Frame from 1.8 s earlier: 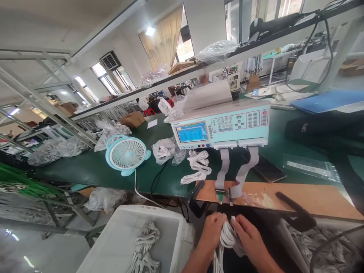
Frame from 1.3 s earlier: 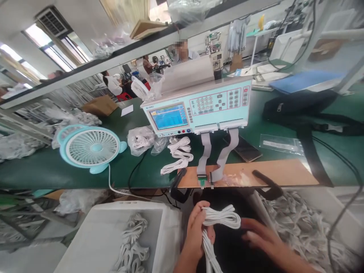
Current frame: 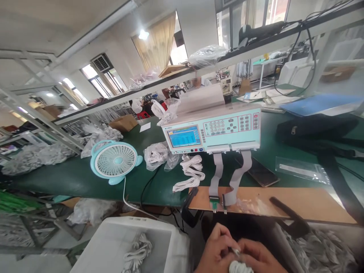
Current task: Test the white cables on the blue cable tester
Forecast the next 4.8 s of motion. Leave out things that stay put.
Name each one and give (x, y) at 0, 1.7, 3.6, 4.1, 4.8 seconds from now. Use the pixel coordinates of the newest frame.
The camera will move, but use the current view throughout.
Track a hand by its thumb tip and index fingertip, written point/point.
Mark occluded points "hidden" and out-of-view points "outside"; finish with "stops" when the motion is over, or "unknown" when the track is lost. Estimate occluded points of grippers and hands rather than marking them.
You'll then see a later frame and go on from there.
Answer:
coiled white cable: (240, 268) (227, 237) hidden hidden hidden
coiled white cable: hidden (212, 265) outside outside (238, 261)
left hand: (239, 256)/(242, 254) (214, 216)/(217, 230) (216, 221)/(221, 235) (236, 227)/(241, 242) (236, 249)/(233, 244)
right hand: (240, 254)/(239, 261) (223, 217)/(223, 224) unknown

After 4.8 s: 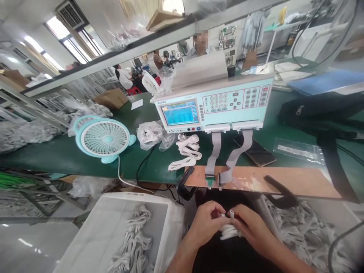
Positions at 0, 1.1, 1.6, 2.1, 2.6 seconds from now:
coiled white cable: (229, 228) (221, 212) (218, 209) (216, 207) (216, 207)
left hand: (229, 219)/(226, 215) (218, 200)/(217, 205) (213, 196)/(217, 202) (211, 192)/(215, 192) (212, 192)/(216, 194)
right hand: (232, 218)/(234, 223) (217, 193)/(219, 202) (217, 191)/(220, 201) (217, 192)/(218, 197) (217, 192)/(218, 198)

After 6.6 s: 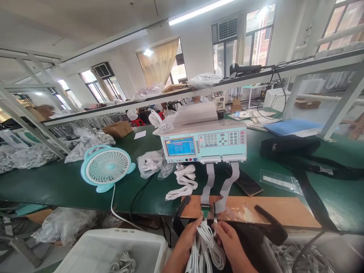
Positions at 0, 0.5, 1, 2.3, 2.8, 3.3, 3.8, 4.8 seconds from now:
coiled white cable: hidden outside outside (215, 245) (216, 245) (218, 244) (217, 244) (215, 233)
coiled white cable: hidden (196, 269) outside outside outside (198, 269) (206, 269) hidden
right hand: (213, 223)/(214, 233) (211, 229)/(216, 241) unknown

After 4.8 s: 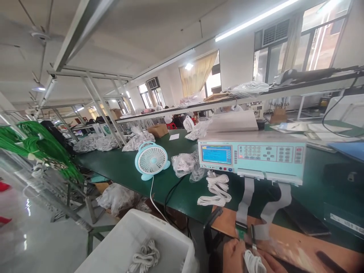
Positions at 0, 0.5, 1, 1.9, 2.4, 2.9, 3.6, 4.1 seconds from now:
coiled white cable: hidden hidden outside outside outside outside outside (253, 271)
left hand: (243, 240)/(242, 254) (243, 239)/(243, 250) (245, 257)/outside outside outside (256, 269)/(259, 268) (245, 254)/(245, 264) (241, 245)/(241, 260)

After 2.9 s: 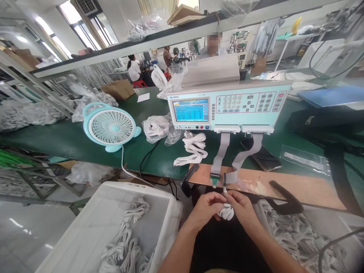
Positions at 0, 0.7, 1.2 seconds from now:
left hand: (224, 205)/(227, 203) (217, 197)/(216, 203) (214, 191)/(213, 201)
right hand: (224, 193)/(223, 199) (224, 189)/(221, 194) (223, 190)/(220, 191)

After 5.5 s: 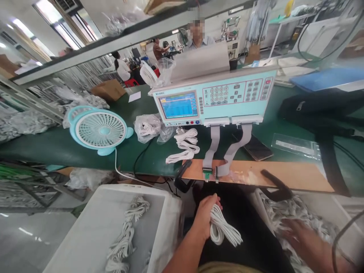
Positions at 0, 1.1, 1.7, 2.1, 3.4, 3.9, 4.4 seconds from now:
coiled white cable: (229, 229) (221, 219) (217, 201) (216, 201) hidden (218, 205) hidden
coiled white cable: (216, 231) (205, 234) (203, 222) (196, 215) hidden hidden (223, 233)
left hand: (218, 193)/(219, 202) (218, 204)/(215, 208) (209, 190)/(211, 191) (207, 185)/(207, 195) unknown

